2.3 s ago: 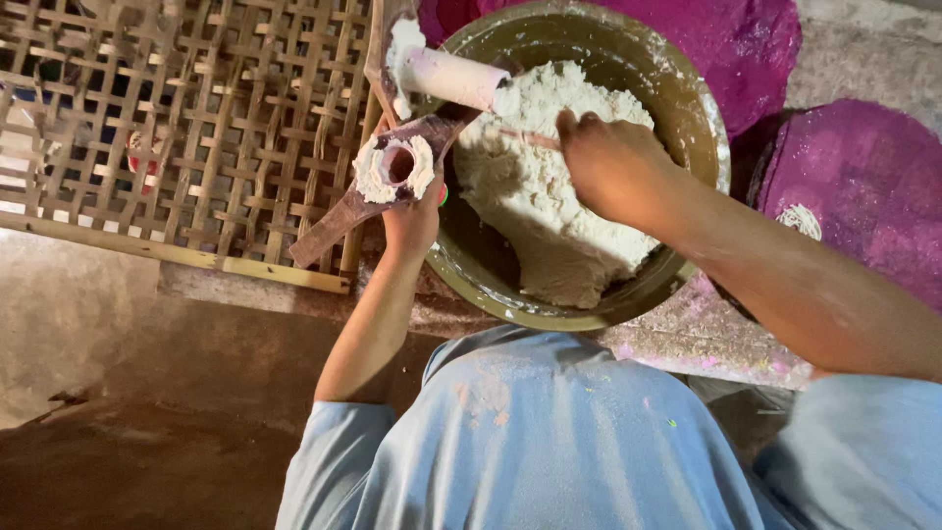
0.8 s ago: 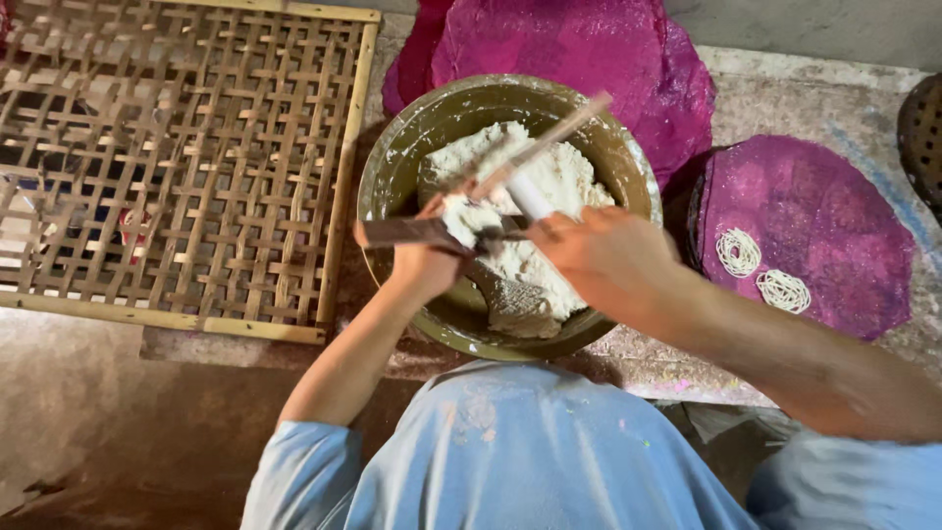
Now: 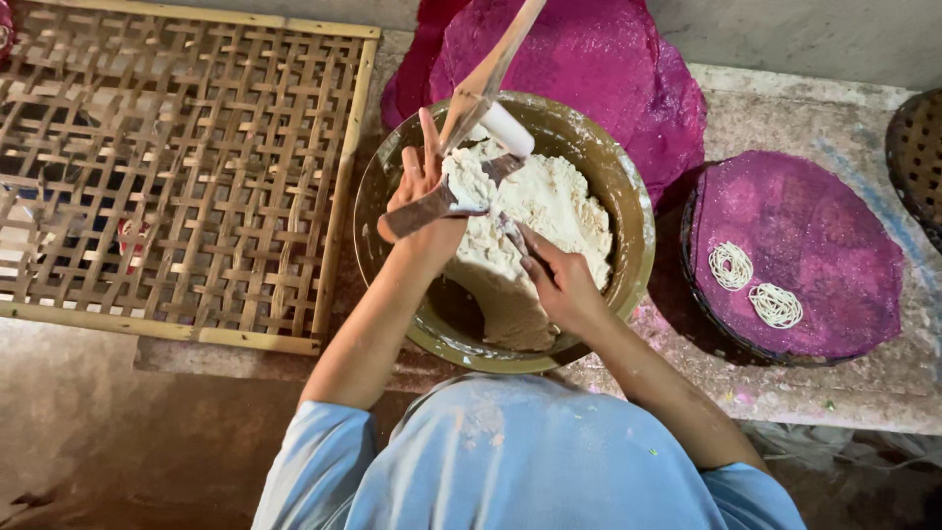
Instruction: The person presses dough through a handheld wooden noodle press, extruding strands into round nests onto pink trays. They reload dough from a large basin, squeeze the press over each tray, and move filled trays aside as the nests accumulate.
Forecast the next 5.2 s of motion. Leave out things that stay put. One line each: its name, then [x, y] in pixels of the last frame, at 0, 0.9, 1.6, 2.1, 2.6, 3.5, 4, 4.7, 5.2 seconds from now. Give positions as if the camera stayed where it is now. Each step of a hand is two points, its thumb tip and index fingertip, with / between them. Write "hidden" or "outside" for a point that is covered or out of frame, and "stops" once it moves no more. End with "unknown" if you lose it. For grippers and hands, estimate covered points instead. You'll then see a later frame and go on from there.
wooden noodle press: [468, 169] [472, 221] [435, 166] [436, 181] [449, 159] [580, 265] [729, 367] [919, 274] [809, 269]
thin wooden spatula: [518, 241] [532, 232] [528, 240] [608, 144] [574, 179] [522, 232] stops
round tray with pink mesh liner: [795, 256] [795, 256] [795, 256] [795, 256] [795, 256] [795, 256] [795, 256] [729, 253] [800, 246]
left hand: [464, 182]/[442, 125] [489, 248]/[486, 198] [453, 187]/[441, 155] [423, 232]/[437, 207] [452, 216]/[459, 186] [547, 334]/[570, 290] [732, 407]/[740, 332] [640, 193]/[638, 173] [671, 278]/[616, 247]
right hand: [529, 260]/[521, 224] [599, 251]/[580, 231] [542, 268]/[532, 236] [635, 170]/[620, 139] [578, 202]/[574, 167] [697, 222]/[626, 166] [750, 393]/[754, 367] [932, 373]/[858, 313] [912, 332]/[801, 321]

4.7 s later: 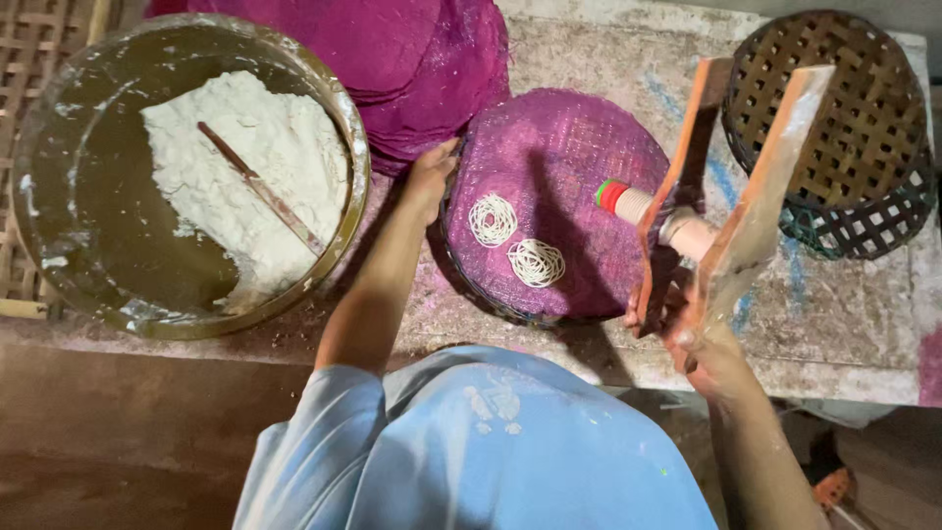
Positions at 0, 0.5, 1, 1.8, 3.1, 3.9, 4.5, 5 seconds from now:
wooden noodle press: [699, 228] [604, 223] [552, 209] [536, 202] [534, 142] [530, 136] [545, 108] [576, 171]
left hand: [465, 140]/[471, 117] [454, 234]/[404, 200] [438, 107]/[467, 111] [428, 115]/[446, 123] [398, 40]/[438, 56] [406, 52]/[441, 69] [484, 114]/[494, 120] [490, 115]/[508, 74]
right hand: [684, 335]/[656, 270] [672, 291]/[604, 279] [627, 237]/[618, 294] [602, 228]/[607, 265] [593, 158]/[597, 207] [584, 145]/[598, 186] [596, 144]/[594, 167] [643, 205]/[629, 257]

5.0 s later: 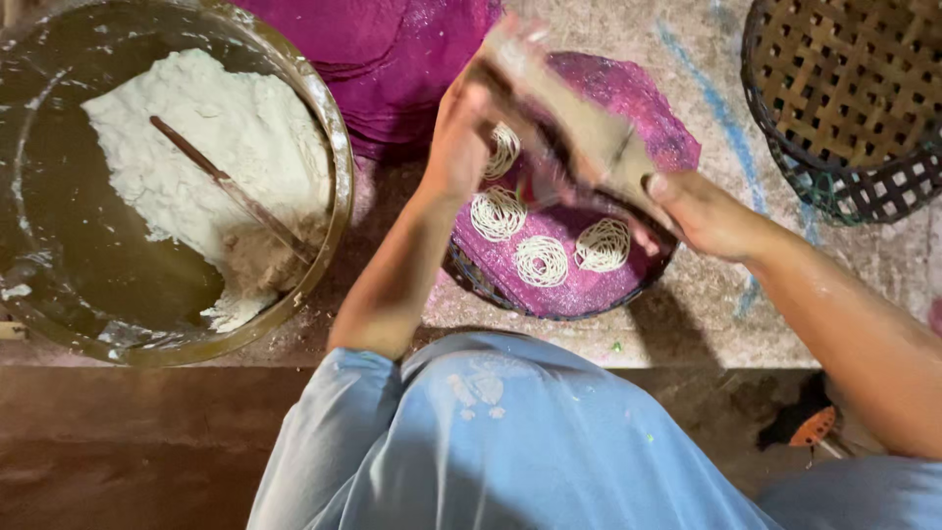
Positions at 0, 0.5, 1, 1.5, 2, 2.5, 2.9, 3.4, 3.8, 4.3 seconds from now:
wooden noodle press: [581, 147] [580, 173] [591, 174] [615, 151] [649, 130] [681, 135] [627, 125] [403, 351] [196, 281] [155, 180]
thin wooden spatula: [231, 188] [231, 188] [231, 188] [231, 188] [231, 188] [231, 188] [231, 188] [231, 188] [231, 188] [288, 180]
left hand: [484, 89]/[502, 36] [465, 58]/[497, 94] [470, 59]/[503, 93] [541, 116]/[578, 163] [521, 175]/[539, 129] [444, 125]/[456, 117] [538, 159]/[529, 82] [404, 379]/[433, 344] [148, 283]/[172, 251] [177, 228]/[176, 203]
right hand: [655, 182]/[637, 234] [636, 198]/[634, 235] [647, 198]/[656, 239] [673, 188]/[670, 219] [700, 173]/[680, 203] [738, 196]/[678, 202] [697, 192]/[653, 219] [480, 379]/[488, 326] [383, 320]/[387, 294] [321, 185]/[323, 153]

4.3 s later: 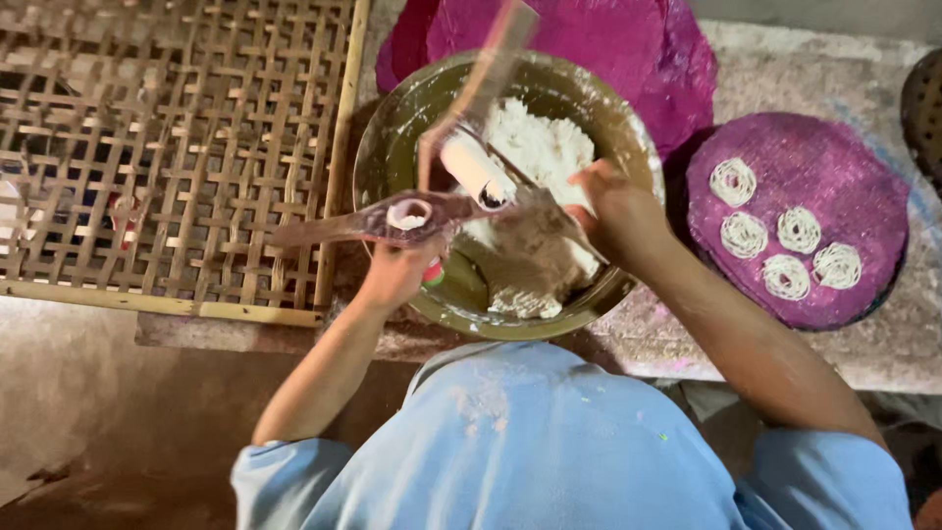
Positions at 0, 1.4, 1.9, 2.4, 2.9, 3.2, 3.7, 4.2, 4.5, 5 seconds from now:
wooden noodle press: [439, 199] [455, 200] [462, 190] [446, 138] [481, 180] [472, 190] [466, 179] [447, 141] [422, 113] [629, 233]
thin wooden spatula: [548, 203] [599, 240] [528, 205] [536, 213] [558, 201] [529, 206] [539, 198] [531, 197] [515, 229] [521, 216]
left hand: [446, 240]/[447, 219] [453, 218]/[446, 160] [457, 225]/[460, 195] [460, 165]/[450, 115] [481, 181]/[463, 114] [501, 222]/[496, 162] [473, 188]/[463, 131] [466, 158]/[453, 123] [422, 156]/[396, 101] [572, 296]/[591, 255]
right hand: [569, 210]/[575, 183] [620, 243]/[607, 244] [580, 227]/[547, 197] [555, 241]/[547, 208] [571, 213]/[566, 208] [566, 230]/[541, 213] [577, 229]/[564, 215] [551, 238]/[545, 207] [528, 256]/[516, 220] [757, 192]/[724, 97]

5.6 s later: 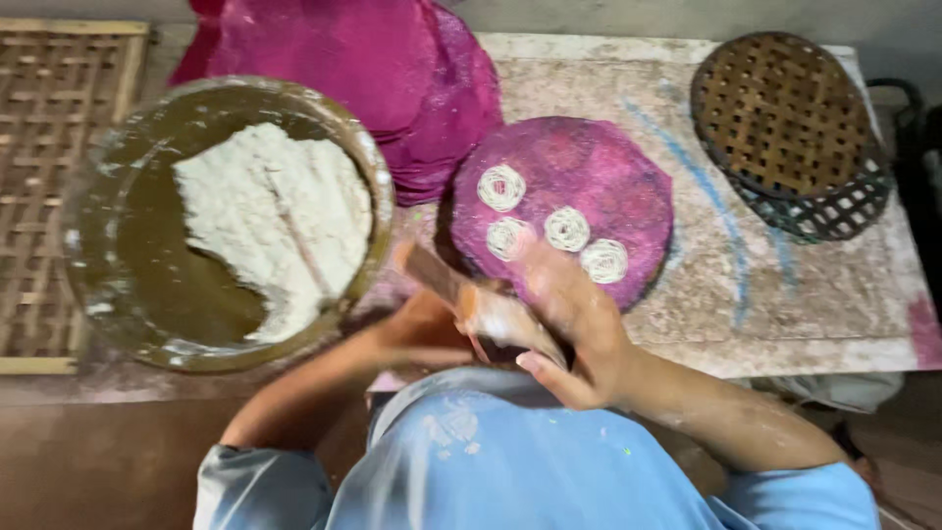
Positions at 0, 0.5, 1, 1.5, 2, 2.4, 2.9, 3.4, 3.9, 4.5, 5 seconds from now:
wooden noodle press: [493, 312] [643, 280] [704, 265] [565, 243] [531, 187] [533, 179] [530, 168] [550, 167] [553, 157] [522, 136] [532, 121]
round tray with pink mesh liner: [562, 221] [538, 224] [543, 224] [575, 215] [568, 212] stops
left hand: [493, 363]/[517, 316] [477, 132]/[477, 116] [445, 238]/[441, 217] [441, 198]/[474, 175] [433, 118]/[447, 112] [436, 116]/[453, 113] [432, 109]/[456, 102] [478, 191]/[478, 170] [431, 81]/[481, 75] [412, 67]/[446, 77] [427, 61]/[465, 66]
right hand: [533, 356]/[543, 287] [628, 378]/[630, 321] [680, 347]/[660, 306] [645, 284]/[588, 317] [600, 216]/[601, 269] [592, 205]/[599, 242] [591, 198]/[601, 235] [598, 202]/[597, 228] [618, 177]/[610, 234] [574, 152]/[586, 191] [587, 141]/[605, 182]

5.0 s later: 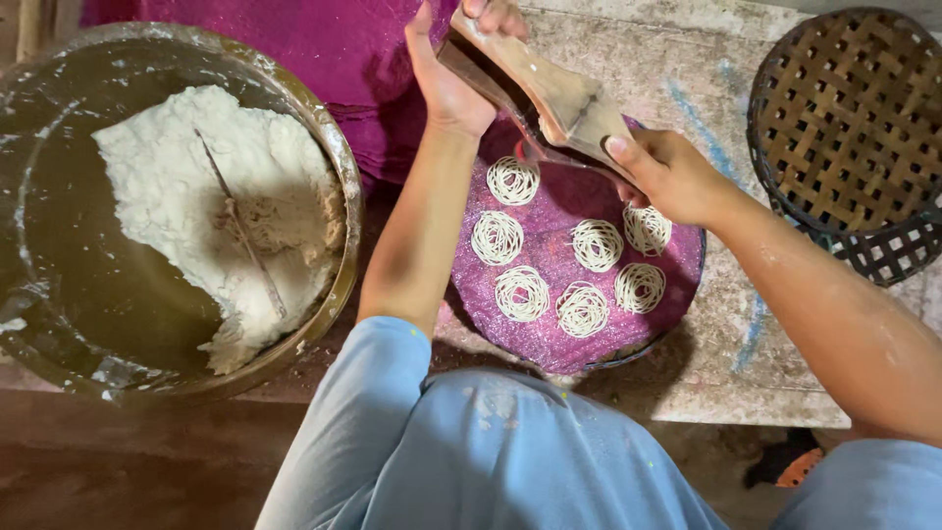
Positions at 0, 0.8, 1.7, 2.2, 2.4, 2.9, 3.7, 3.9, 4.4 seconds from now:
wooden noodle press: [552, 106] [591, 176] [597, 156] [608, 136] [629, 112] [660, 145] [657, 144] [667, 124] [691, 114]
left hand: [427, 9]/[476, 22] [474, 71]/[527, 70] [483, 42]/[514, 77] [542, 88]/[577, 127] [547, 115]/[561, 143] [599, 17]/[608, 47] [595, 24]/[593, 57] outside/[626, 27] [638, 91]/[634, 138]
right hand: [614, 142]/[626, 188] [664, 207]/[644, 261] [657, 181]/[656, 221] [668, 170]/[664, 193] [673, 156]/[674, 184] [715, 174]/[704, 222] [704, 171]/[696, 189] [726, 154]/[719, 168] [743, 156]/[725, 194]

